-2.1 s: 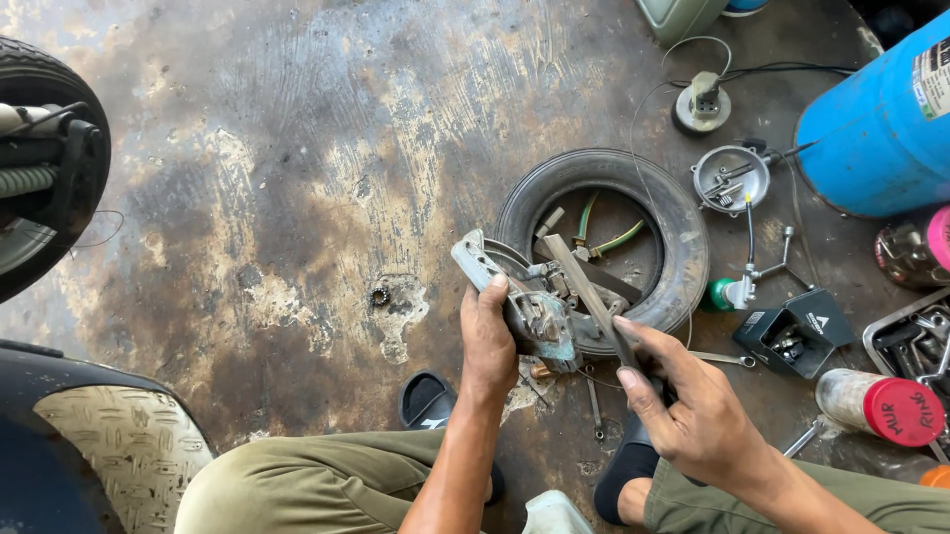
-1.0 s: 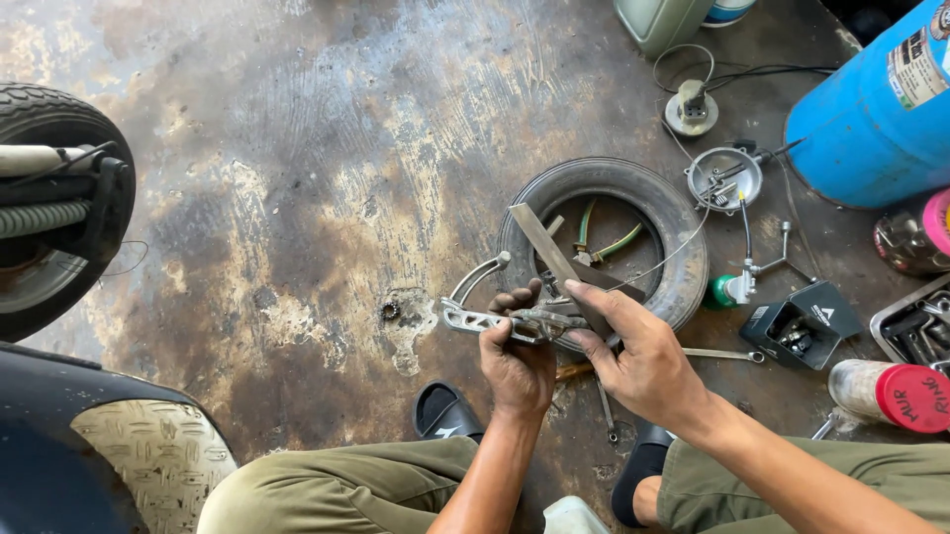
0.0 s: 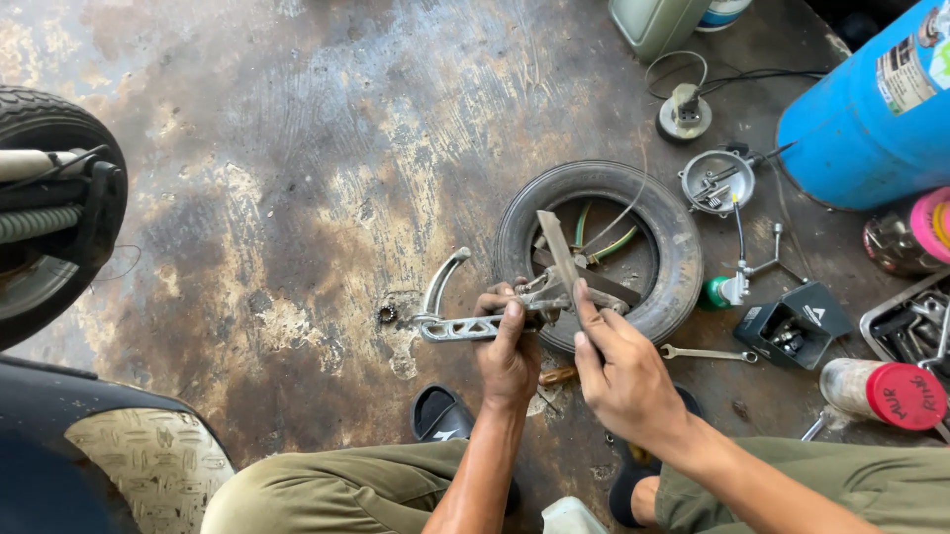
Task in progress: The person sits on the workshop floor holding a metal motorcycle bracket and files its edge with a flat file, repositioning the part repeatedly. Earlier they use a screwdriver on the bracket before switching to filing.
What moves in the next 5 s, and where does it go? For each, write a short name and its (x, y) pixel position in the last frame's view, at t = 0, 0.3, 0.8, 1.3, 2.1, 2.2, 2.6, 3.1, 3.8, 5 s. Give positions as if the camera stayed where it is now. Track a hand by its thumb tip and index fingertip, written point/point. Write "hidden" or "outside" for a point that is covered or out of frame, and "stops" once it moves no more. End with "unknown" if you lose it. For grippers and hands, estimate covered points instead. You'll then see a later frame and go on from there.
flat metal file: (573, 285) (572, 298) (580, 312) (569, 314) (582, 311) (586, 299) (585, 307) (586, 302) (580, 319) (614, 292)
left hand: (514, 310)/(509, 309) (512, 306)/(506, 307) (514, 309)/(506, 308) (512, 308)/(505, 308) (514, 310)/(506, 308) (516, 310)/(507, 308) (517, 307)/(507, 309) (521, 309)/(512, 309) (517, 309)/(509, 307) (493, 306)/(505, 306)
right hand: (578, 349)/(573, 284) (576, 360)/(573, 297) (578, 361)/(575, 307) (571, 364)/(569, 304) (576, 363)/(579, 298) (577, 358)/(582, 295) (581, 362)/(582, 303) (581, 359)/(583, 303) (574, 372)/(582, 306) (613, 352)/(624, 295)

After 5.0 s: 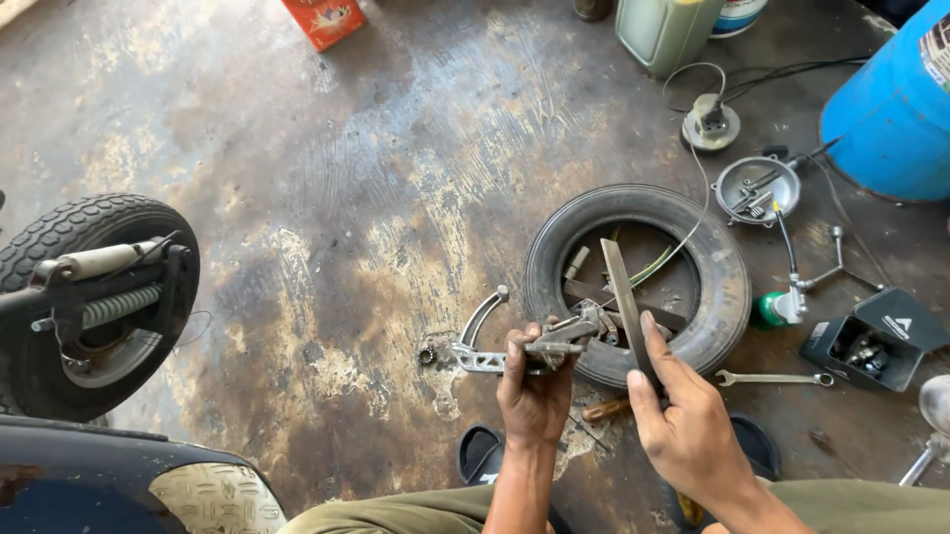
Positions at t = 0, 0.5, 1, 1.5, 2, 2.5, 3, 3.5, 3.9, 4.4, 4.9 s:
flat metal file: (632, 322) (613, 340) (589, 352) (579, 356) (587, 340) (596, 323) (593, 327) (589, 318) (592, 330) (590, 354) (585, 355)
left hand: (513, 345)/(526, 343) (518, 350)/(524, 349) (523, 351)/(529, 350) (542, 349)/(537, 351) (552, 349)/(540, 349) (540, 343)/(533, 342) (524, 326)/(537, 338) (535, 324)/(539, 341) (536, 328)/(535, 341) stops
right hand: (637, 384)/(644, 323) (619, 407)/(620, 338) (601, 413)/(586, 346) (590, 413)/(578, 346) (594, 396)/(583, 333) (600, 385)/(595, 321) (612, 386)/(596, 336) (602, 380)/(589, 333) (609, 385)/(594, 335) (606, 403)/(595, 343) (599, 403)/(590, 347)

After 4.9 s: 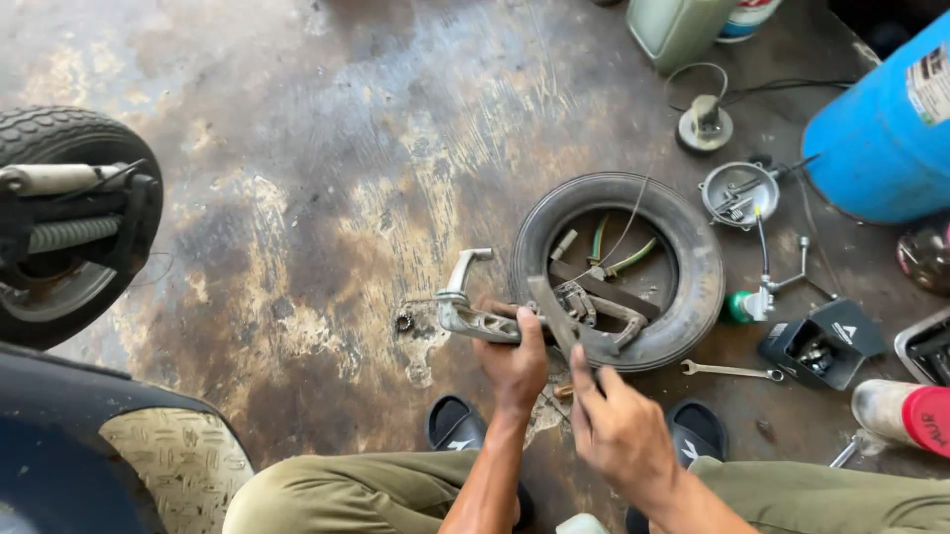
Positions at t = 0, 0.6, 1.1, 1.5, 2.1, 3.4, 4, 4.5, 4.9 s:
silver metal motorcycle bracket with lever: (493, 323) (498, 328) (495, 332) (496, 322) (499, 324) (502, 318) (502, 311) stops
flat metal file: (570, 341) (572, 329) (568, 341) (570, 349) (570, 329) (576, 316) (574, 338) (575, 329) (577, 345)

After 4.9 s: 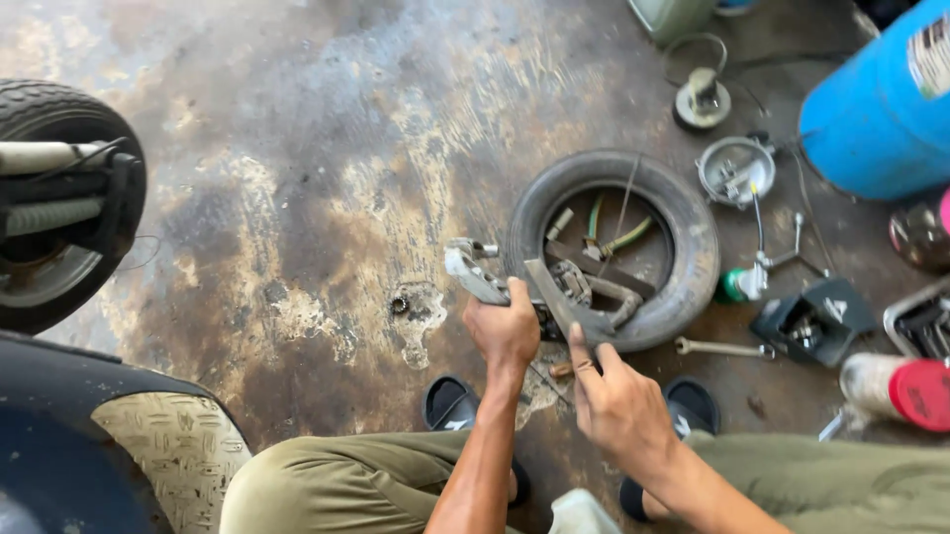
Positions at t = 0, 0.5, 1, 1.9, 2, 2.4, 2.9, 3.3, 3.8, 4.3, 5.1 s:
silver metal motorcycle bracket with lever: (490, 286) (492, 288) (496, 280) (503, 287) (504, 291) (513, 302) (513, 301) (515, 300) (504, 285) (499, 275) (482, 277)
flat metal file: (568, 325) (607, 280) (601, 283) (611, 270) (608, 270) (600, 270) (602, 266) (611, 262) (582, 307) (591, 329) (574, 339)
left hand: (513, 287)/(521, 306) (510, 278)/(524, 301) (507, 269)/(535, 298) (500, 276)/(532, 288) (504, 281)/(537, 281) (505, 294)/(541, 253) (493, 294)/(542, 248) (505, 297)/(545, 247) (462, 286)/(519, 271) (470, 278)/(519, 269) (450, 283)/(493, 274)
right hand: (576, 369)/(576, 310) (611, 335)/(610, 288) (610, 342)/(608, 289) (616, 325)/(608, 269) (607, 332)/(612, 265) (593, 338)/(578, 285) (596, 329)/(580, 292) (599, 325)/(585, 292) (612, 351)/(596, 291) (633, 369)/(611, 322) (597, 379)/(589, 342)

